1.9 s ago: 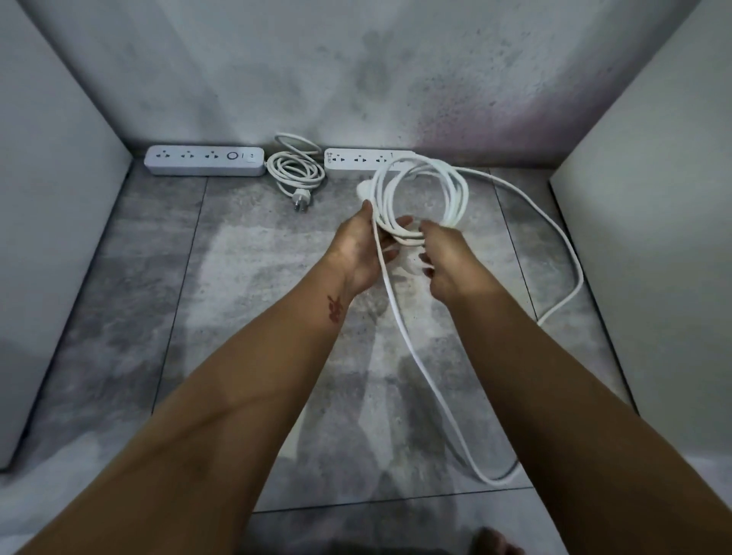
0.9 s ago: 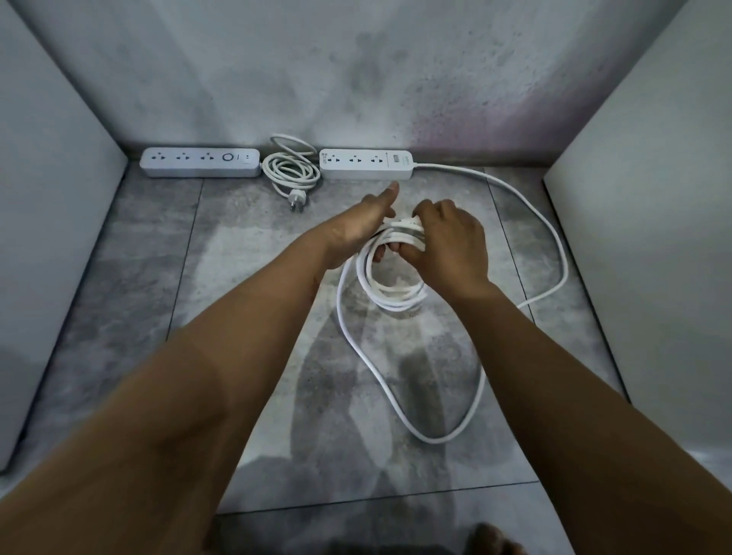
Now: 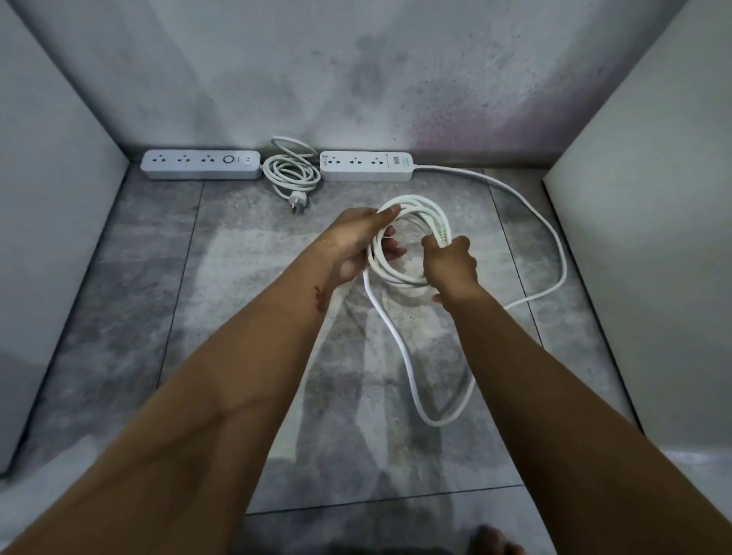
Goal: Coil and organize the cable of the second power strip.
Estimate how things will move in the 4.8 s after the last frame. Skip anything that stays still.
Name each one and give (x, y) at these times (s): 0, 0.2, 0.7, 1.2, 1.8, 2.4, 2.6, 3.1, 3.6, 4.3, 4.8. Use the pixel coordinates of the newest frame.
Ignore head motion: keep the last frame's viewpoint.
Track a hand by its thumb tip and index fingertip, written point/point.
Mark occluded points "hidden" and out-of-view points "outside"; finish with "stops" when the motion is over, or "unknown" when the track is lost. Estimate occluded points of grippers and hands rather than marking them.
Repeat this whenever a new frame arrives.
white power strip cable: (408, 241) (402, 248) (423, 241) (414, 245) (435, 212) (410, 215) (400, 230) (404, 256) (425, 227) (456, 227) (486, 211)
left hand: (399, 211)/(399, 221) (403, 212)/(394, 219) (414, 217)/(414, 231) (404, 193)/(416, 218) (385, 208)/(418, 265) (370, 194)/(391, 206) (380, 195)/(394, 209) (396, 185)/(394, 200) (400, 177)/(412, 214) (433, 152)/(447, 194) (437, 200)/(466, 238)
right hand: (425, 236)/(447, 247) (417, 237)/(434, 244) (448, 227)/(447, 229) (429, 222)/(432, 225) (451, 210)/(447, 213) (392, 226)/(411, 248) (418, 232)/(461, 187) (411, 230)/(435, 208) (446, 212)/(466, 225) (470, 202)/(475, 202) (494, 216)/(502, 216)

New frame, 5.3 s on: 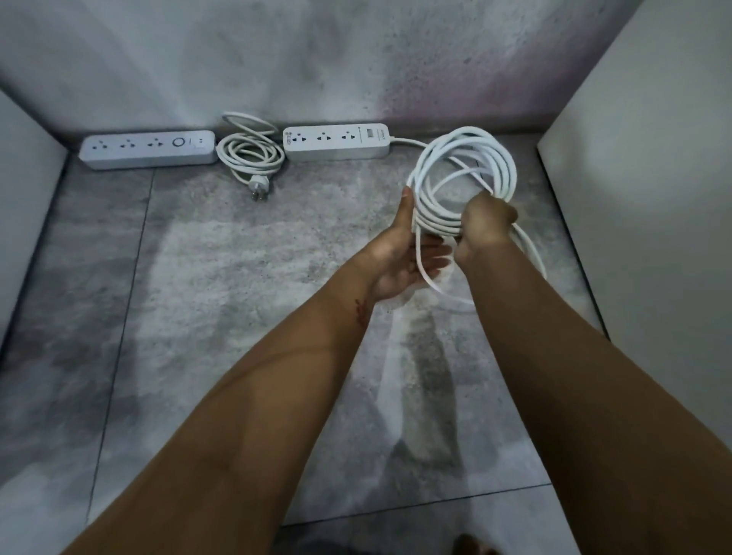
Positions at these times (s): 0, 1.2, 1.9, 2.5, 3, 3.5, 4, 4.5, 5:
white power strip cable: (462, 183) (431, 243) (443, 199) (446, 195) (443, 200) (456, 188) (436, 184) (442, 184) (452, 172)
left hand: (410, 187)/(447, 247) (449, 213)/(434, 192) (422, 187)/(443, 225) (393, 179)/(431, 198) (407, 147)/(425, 173) (414, 162)/(441, 203) (412, 142)/(416, 157) (430, 124)/(441, 167) (373, 133)/(401, 161)
right hand: (466, 212)/(484, 208) (449, 218)/(437, 149) (466, 197)/(478, 195) (450, 204)/(448, 212) (442, 187)/(473, 174) (465, 178)/(481, 186) (440, 194)/(461, 197) (468, 162)/(483, 161) (481, 162)/(488, 171)

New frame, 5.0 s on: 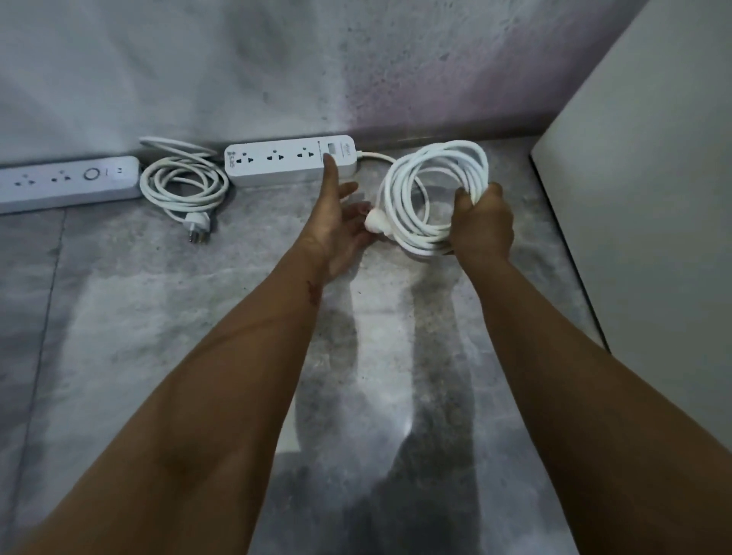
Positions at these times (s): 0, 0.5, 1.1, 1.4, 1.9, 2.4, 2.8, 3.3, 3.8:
white power strip cable: (433, 197) (440, 184) (421, 187) (428, 197) (410, 192) (413, 168) (413, 166) (401, 169) (410, 163)
left hand: (331, 157)/(370, 185) (399, 181)/(424, 197) (406, 185)/(410, 179) (414, 197)/(419, 176) (340, 158)/(328, 144) (325, 182)/(309, 151) stops
right hand: (468, 186)/(476, 193) (461, 191)/(471, 199) (426, 171)/(444, 101) (427, 160)/(421, 134) (429, 171)/(457, 141) (433, 152)/(466, 138) (437, 155)/(470, 136) (410, 160)/(439, 127) (383, 196)/(385, 156)

